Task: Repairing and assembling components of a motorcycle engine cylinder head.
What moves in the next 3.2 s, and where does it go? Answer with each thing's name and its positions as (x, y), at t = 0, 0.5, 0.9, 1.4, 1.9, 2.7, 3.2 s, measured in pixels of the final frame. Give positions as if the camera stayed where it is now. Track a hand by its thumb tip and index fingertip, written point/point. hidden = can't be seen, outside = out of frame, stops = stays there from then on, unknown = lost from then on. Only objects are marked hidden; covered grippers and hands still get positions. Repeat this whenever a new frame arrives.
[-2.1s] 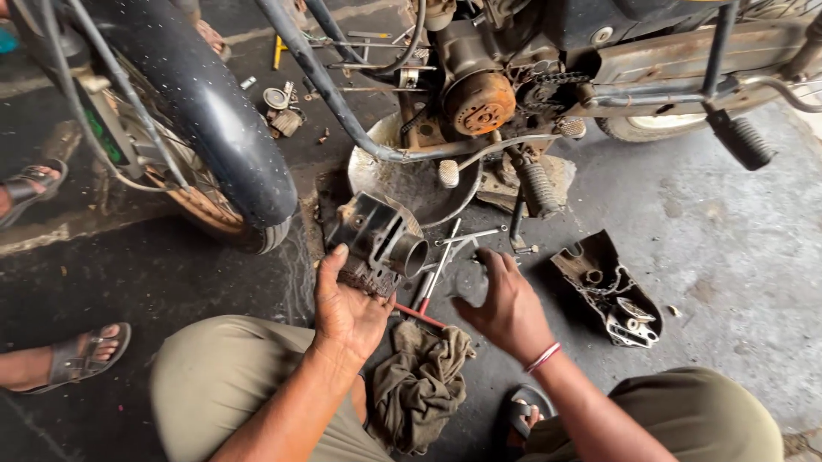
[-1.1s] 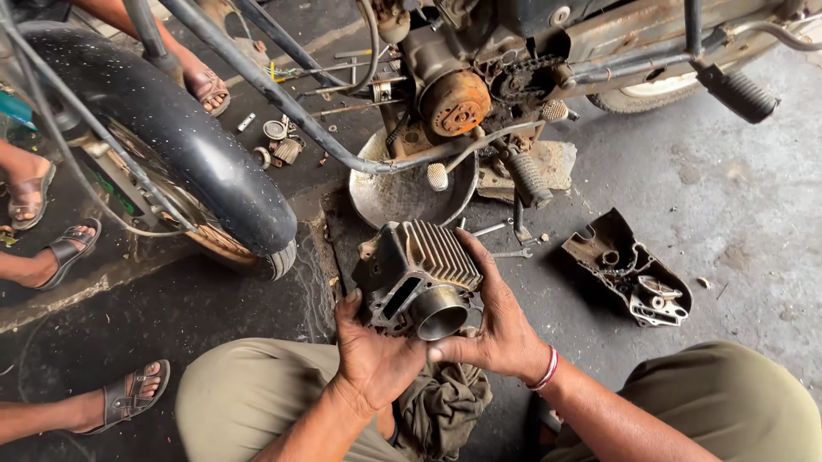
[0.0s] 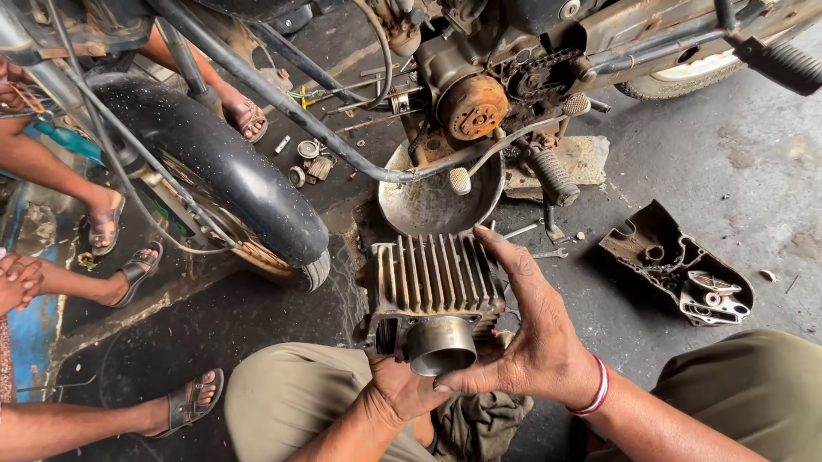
finned engine cylinder block: (434, 298) (417, 266) (453, 280) (434, 283) (442, 279) (520, 256) (610, 317)
left hand: (369, 312)/(460, 287) (380, 303)/(408, 262) (435, 326)/(423, 274) (390, 301)/(449, 284) (395, 303)/(451, 283) (453, 288)/(430, 245) (335, 325)/(357, 281)
right hand: (448, 392)/(485, 230) (467, 322)/(470, 251) (529, 267)/(484, 273) (493, 289)/(480, 267) (473, 304)/(505, 241) (527, 264)/(544, 226) (588, 323)/(634, 288)

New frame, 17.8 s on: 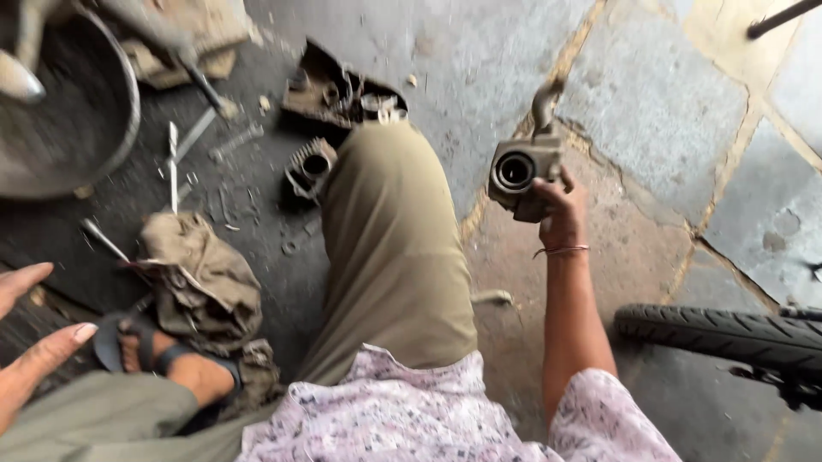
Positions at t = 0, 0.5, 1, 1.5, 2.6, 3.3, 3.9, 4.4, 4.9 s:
cylinder head with intake pipe: (527, 173) (245, 162) (6, 418) outside outside outside outside outside outside
large flat ring spanner: (306, 232) (306, 232) (306, 232) (306, 232) hidden outside outside outside outside
right hand: (540, 184)/(551, 164) (267, 137)/(208, 129) (81, 285)/(52, 332) (141, 240)/(170, 196) (351, 135)/(339, 127) (102, 364)/(64, 343) (50, 370)/(23, 341) (53, 374)/(1, 355) (55, 385)/outside

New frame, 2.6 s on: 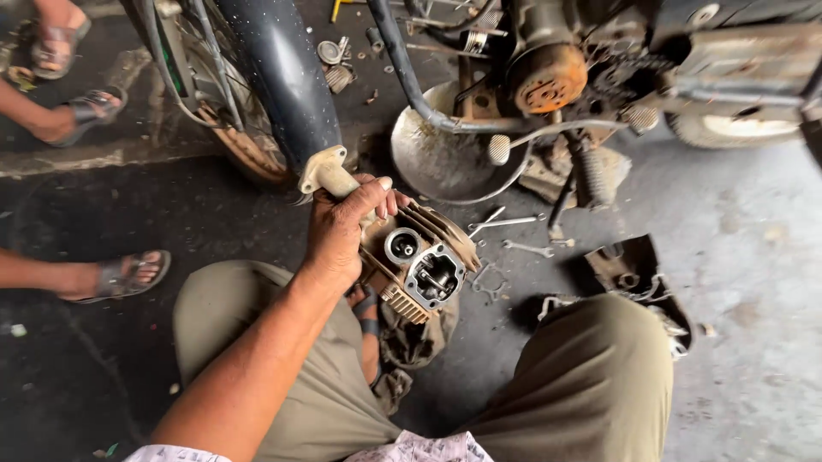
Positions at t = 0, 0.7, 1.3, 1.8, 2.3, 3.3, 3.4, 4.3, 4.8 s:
large flat ring spanner: hidden (515, 303) (506, 290) (507, 291) (502, 289) (538, 301) (502, 289) stops
left hand: (383, 184)/(375, 203) (407, 179)/(401, 190) (400, 179)/(394, 194) (392, 181)/(384, 199) (389, 184)/(381, 204) (390, 182)/(383, 205) (390, 182)/(382, 205) (385, 185)/(379, 209) (382, 183)/(376, 206)
right hand: (663, 326)/(656, 313) (547, 342)/(550, 316) (530, 320)/(536, 297) (531, 324)/(538, 298) (541, 334)/(545, 311) (545, 328)/(559, 302) (528, 326)/(536, 294) (528, 330)/(536, 300) (539, 339)/(535, 304)

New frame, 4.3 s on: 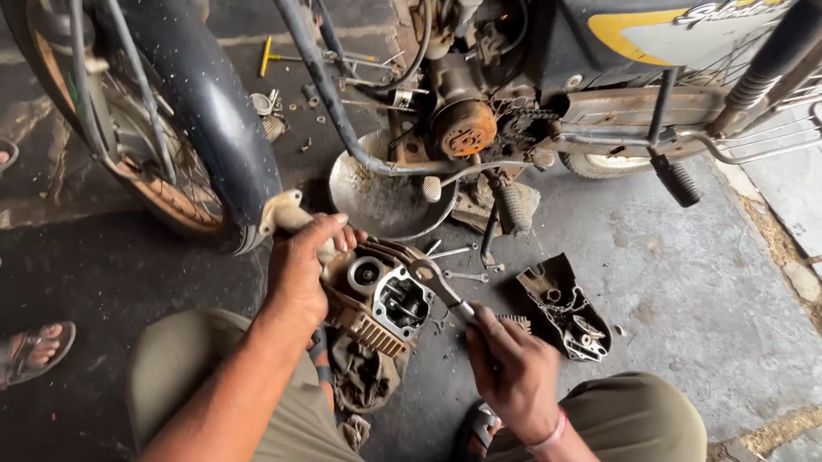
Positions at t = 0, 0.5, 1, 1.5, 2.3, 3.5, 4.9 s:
cylinder head with intake pipe: (380, 293) (376, 291) (374, 292) (369, 289) (373, 292) (369, 283) (360, 270)
large flat ring spanner: (459, 305) (461, 306) (462, 308) (465, 312) (470, 325) (474, 312) (510, 311)
left hand: (336, 218)/(332, 242) (332, 216)/(327, 239) (330, 217)/(323, 242) (321, 216)/(316, 239) (322, 221)/(320, 242) (313, 207)/(311, 230) (299, 203)/(299, 226)
right hand: (483, 337)/(487, 308) (493, 344)/(486, 313) (484, 340)/(485, 309) (491, 342)/(488, 312) (491, 343)/(492, 314) (498, 337)/(499, 311) (508, 330)/(508, 306)

